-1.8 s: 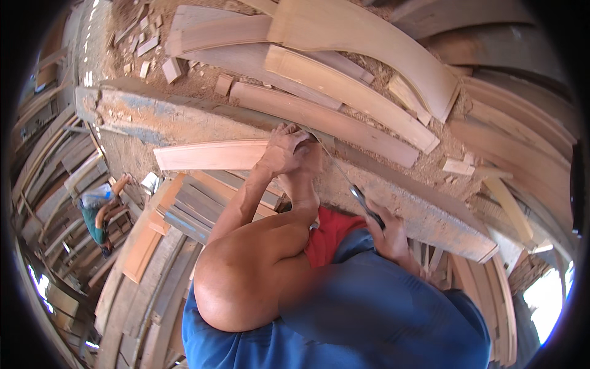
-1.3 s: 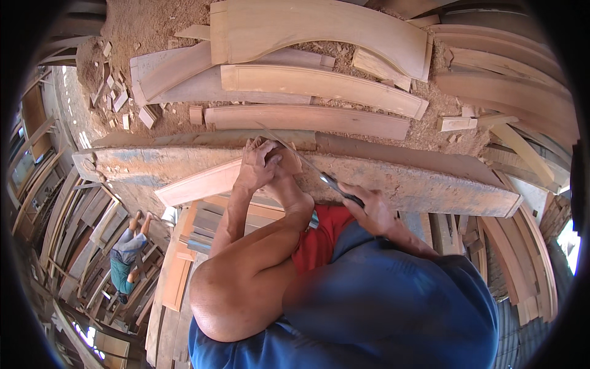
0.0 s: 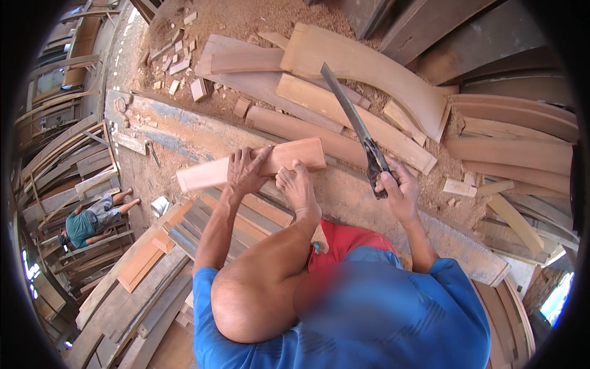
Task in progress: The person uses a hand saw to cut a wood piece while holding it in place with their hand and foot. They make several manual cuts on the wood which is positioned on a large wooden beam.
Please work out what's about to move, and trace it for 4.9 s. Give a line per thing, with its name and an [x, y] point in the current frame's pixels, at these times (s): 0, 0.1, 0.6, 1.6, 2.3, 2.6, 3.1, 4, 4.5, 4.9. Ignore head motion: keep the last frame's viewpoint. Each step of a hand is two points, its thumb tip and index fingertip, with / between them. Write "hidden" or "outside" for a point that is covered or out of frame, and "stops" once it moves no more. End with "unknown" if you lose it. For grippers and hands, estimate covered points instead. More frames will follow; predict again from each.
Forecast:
hand saw with black handle: [363, 137] [358, 134] [366, 138] [450, 198] [412, 295] [429, 300] [391, 322] [376, 278] [378, 274] [381, 273]
short pinkish wood plank: [251, 164] [255, 171] [262, 163] [295, 134] [403, 201] [406, 201] [405, 211] [401, 225] [401, 234] [401, 233]
left hand: [272, 175]/[263, 145] [275, 173]/[261, 145] [287, 167]/[265, 144] [313, 146]/[338, 117] [379, 215]/[408, 232] [385, 206]/[408, 228] [389, 220]/[418, 226] [412, 252]/[420, 250] [407, 251]/[412, 259] [408, 253]/[411, 258]
right hand: [382, 174]/[381, 157] [379, 173]/[376, 156] [384, 174]/[383, 157] [433, 234]/[440, 219] [391, 302]/[396, 296] [402, 311]/[408, 302] [370, 321]/[375, 317] [354, 278]/[356, 276] [355, 274]/[359, 275] [359, 272]/[364, 274]

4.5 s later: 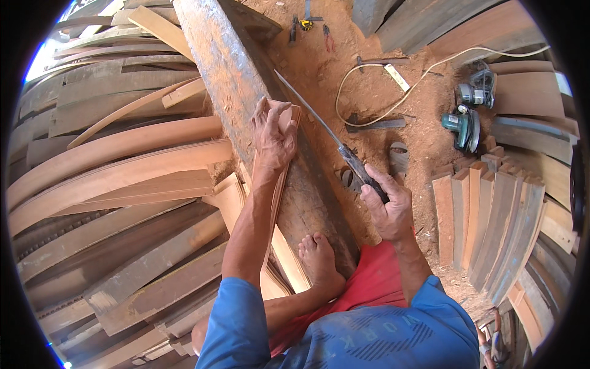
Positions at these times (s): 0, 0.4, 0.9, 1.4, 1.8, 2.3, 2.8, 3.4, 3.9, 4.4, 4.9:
hand saw with black handle: [339, 145] [333, 143] [335, 146] [333, 144] [330, 145] [325, 147] [313, 136] [315, 137] [315, 139] [332, 164] [330, 159]
right hand: [365, 188]/[367, 168] [360, 184]/[360, 163] [360, 187]/[362, 167] [357, 181]/[357, 163] [354, 181]/[354, 162] [351, 185]/[350, 168] [340, 178]/[340, 159] [342, 177]/[342, 160] [341, 179]/[342, 161] [351, 197]/[353, 179] [350, 190]/[352, 172]

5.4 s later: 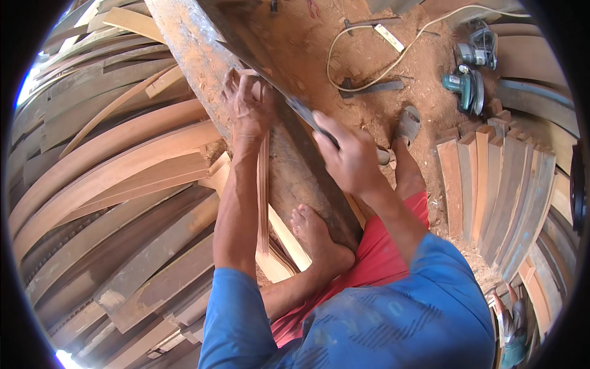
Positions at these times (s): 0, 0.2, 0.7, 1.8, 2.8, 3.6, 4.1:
hand saw with black handle: [287, 96] [291, 107] [315, 132] [265, 86] [317, 129] [304, 113] [299, 111]
right hand: [323, 143]/[323, 124] [323, 143]/[322, 124] [336, 157]/[336, 139] [307, 121]/[305, 101] [338, 154]/[336, 137] [331, 145]/[330, 126] [332, 146]/[331, 129]

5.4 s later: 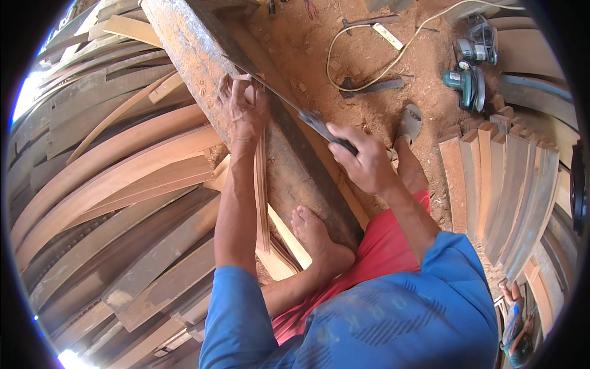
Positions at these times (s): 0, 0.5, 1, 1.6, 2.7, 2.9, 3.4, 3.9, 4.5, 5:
hand saw with black handle: [298, 111] [324, 100] [304, 108] [284, 93] [403, 126] [402, 120] [372, 102] [328, 106] [314, 113] [307, 105]
short pinkish wood plank: [260, 159] [259, 157] [260, 159] [259, 159] [243, 149] [219, 133] [244, 118] [262, 151] stops
left hand: [260, 88]/[249, 78] [257, 89]/[246, 77] [259, 91]/[248, 75] [258, 91]/[244, 82] [313, 135]/[301, 97] [279, 82]/[260, 63] [256, 82]/[229, 60] [267, 85]/[254, 66] [268, 83]/[268, 70] [270, 84]/[267, 70]
right hand: [330, 141]/[327, 123] [351, 144]/[349, 125] [342, 143]/[338, 124] [327, 126]/[322, 110] [424, 170]/[421, 150] [423, 164]/[420, 144] [391, 152]/[392, 127] [359, 154]/[360, 131] [346, 158]/[346, 138] [340, 146]/[339, 127]

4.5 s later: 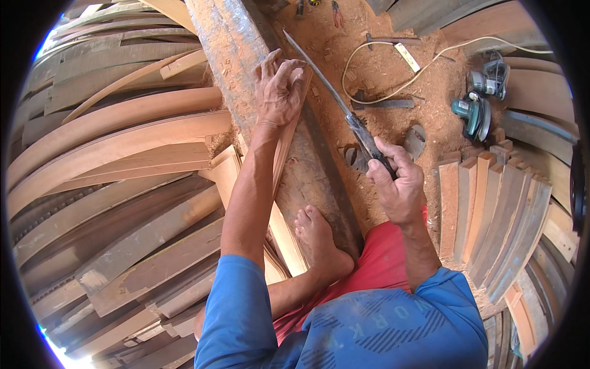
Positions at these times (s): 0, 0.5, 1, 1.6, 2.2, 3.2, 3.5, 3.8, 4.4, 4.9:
hand saw with black handle: [348, 113] [341, 104] [333, 94] [331, 93] [327, 80] [327, 85] [331, 99] [345, 117] [324, 82] [336, 90]
left hand: [301, 76]/[304, 63] [303, 77]/[303, 63] [301, 76]/[303, 64] [300, 76]/[302, 64] [302, 84]/[299, 62] [300, 85]/[299, 64] [301, 87]/[299, 64] [301, 84]/[289, 61] [305, 85]/[298, 60] [302, 87]/[297, 61]
right hand: [373, 162]/[374, 143] [368, 149]/[368, 131] [363, 138]/[361, 121] [361, 138]/[359, 121] [360, 120]/[357, 104] [359, 127]/[356, 111] [363, 138]/[360, 122] [371, 156]/[369, 137] [355, 124]/[353, 108] [364, 136]/[364, 114]

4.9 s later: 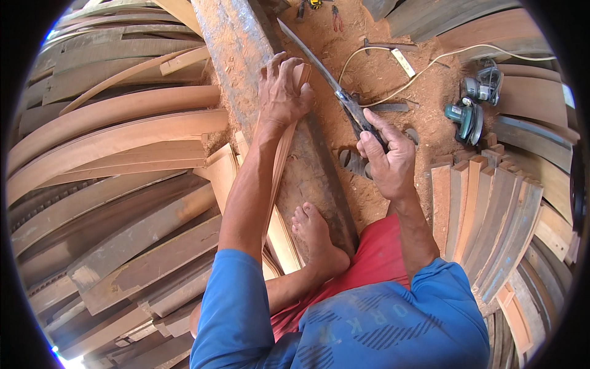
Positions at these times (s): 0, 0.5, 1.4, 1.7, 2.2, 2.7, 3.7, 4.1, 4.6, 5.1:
hand saw with black handle: [338, 90] [334, 91] [338, 104] [341, 106] [347, 110] [344, 120] [332, 97] [319, 81] [331, 102] [341, 126]
short pinkish wood plank: [285, 143] [287, 143] [286, 145] [284, 162] [280, 150] [278, 149] [281, 146] [282, 146] [282, 146] [278, 147]
right hand: [364, 134]/[364, 114] [362, 133]/[361, 116] [363, 144]/[361, 126] [370, 149]/[369, 130] [376, 155]/[375, 136] [370, 167]/[369, 148] [358, 139]/[356, 121] [345, 123]/[343, 106] [357, 146]/[356, 129] [361, 160]/[361, 141]

